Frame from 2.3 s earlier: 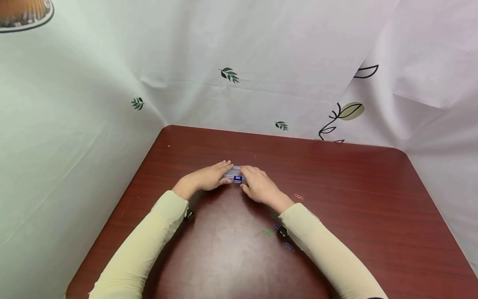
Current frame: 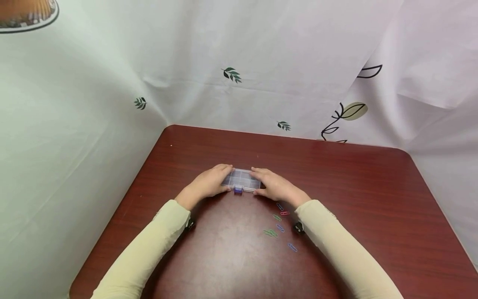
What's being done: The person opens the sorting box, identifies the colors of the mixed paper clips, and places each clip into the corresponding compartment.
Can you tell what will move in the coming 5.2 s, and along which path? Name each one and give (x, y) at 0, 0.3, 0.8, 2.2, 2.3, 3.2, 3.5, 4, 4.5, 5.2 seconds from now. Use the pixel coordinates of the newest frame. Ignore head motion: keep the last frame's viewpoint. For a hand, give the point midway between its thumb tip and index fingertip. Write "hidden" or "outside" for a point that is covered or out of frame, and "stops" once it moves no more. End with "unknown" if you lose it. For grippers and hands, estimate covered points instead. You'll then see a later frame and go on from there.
right hand: (248, 184) (248, 184) (248, 182) (251, 170) (251, 169) (252, 161) (254, 156) (263, 154) (272, 159) (290, 173)

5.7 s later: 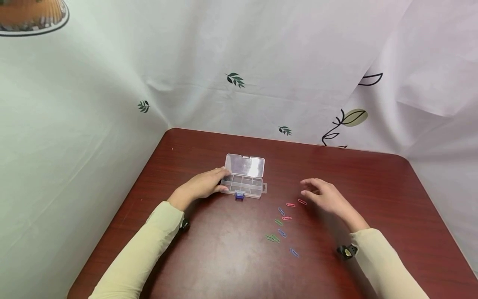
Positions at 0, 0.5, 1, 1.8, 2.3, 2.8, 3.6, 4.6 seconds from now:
red paper clip: (302, 202) (302, 202) (303, 202) (302, 203) (303, 201) (299, 197) (285, 191) (268, 187)
right hand: (300, 190) (302, 200) (303, 205) (304, 207) (305, 203) (300, 198) (287, 193) (267, 190)

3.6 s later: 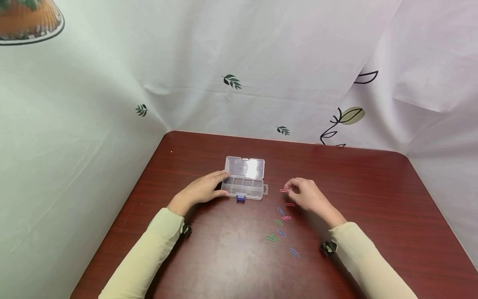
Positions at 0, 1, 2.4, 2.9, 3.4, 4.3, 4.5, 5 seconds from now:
red paper clip: (284, 190) (266, 187) (255, 194) stops
right hand: (286, 193) (266, 190) (269, 190) (278, 192) (286, 197) (290, 206) stops

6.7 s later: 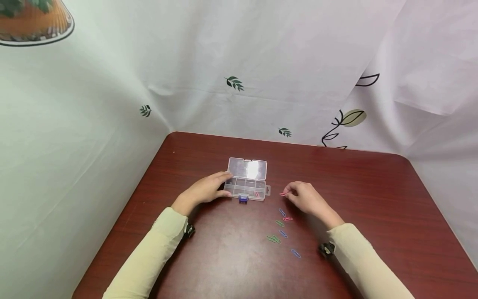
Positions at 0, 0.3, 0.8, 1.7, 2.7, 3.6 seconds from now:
red paper clip: (284, 194) (280, 193) (274, 191) (267, 189) (262, 185) hidden
right hand: (284, 196) (281, 194) (274, 193) (266, 191) (261, 189) (273, 196)

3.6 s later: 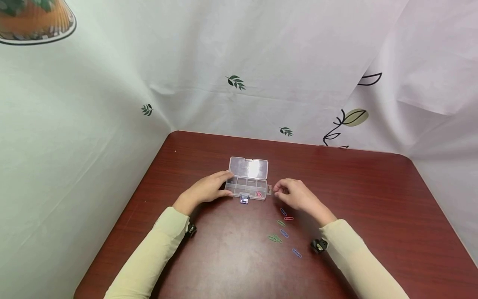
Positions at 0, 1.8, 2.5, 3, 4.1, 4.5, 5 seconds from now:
red paper clip: (288, 218) (288, 218) (289, 219) (288, 218) (288, 205) (285, 202) (279, 198)
right hand: (274, 195) (290, 219) (289, 220) (290, 221) (287, 209) (285, 205) (280, 200)

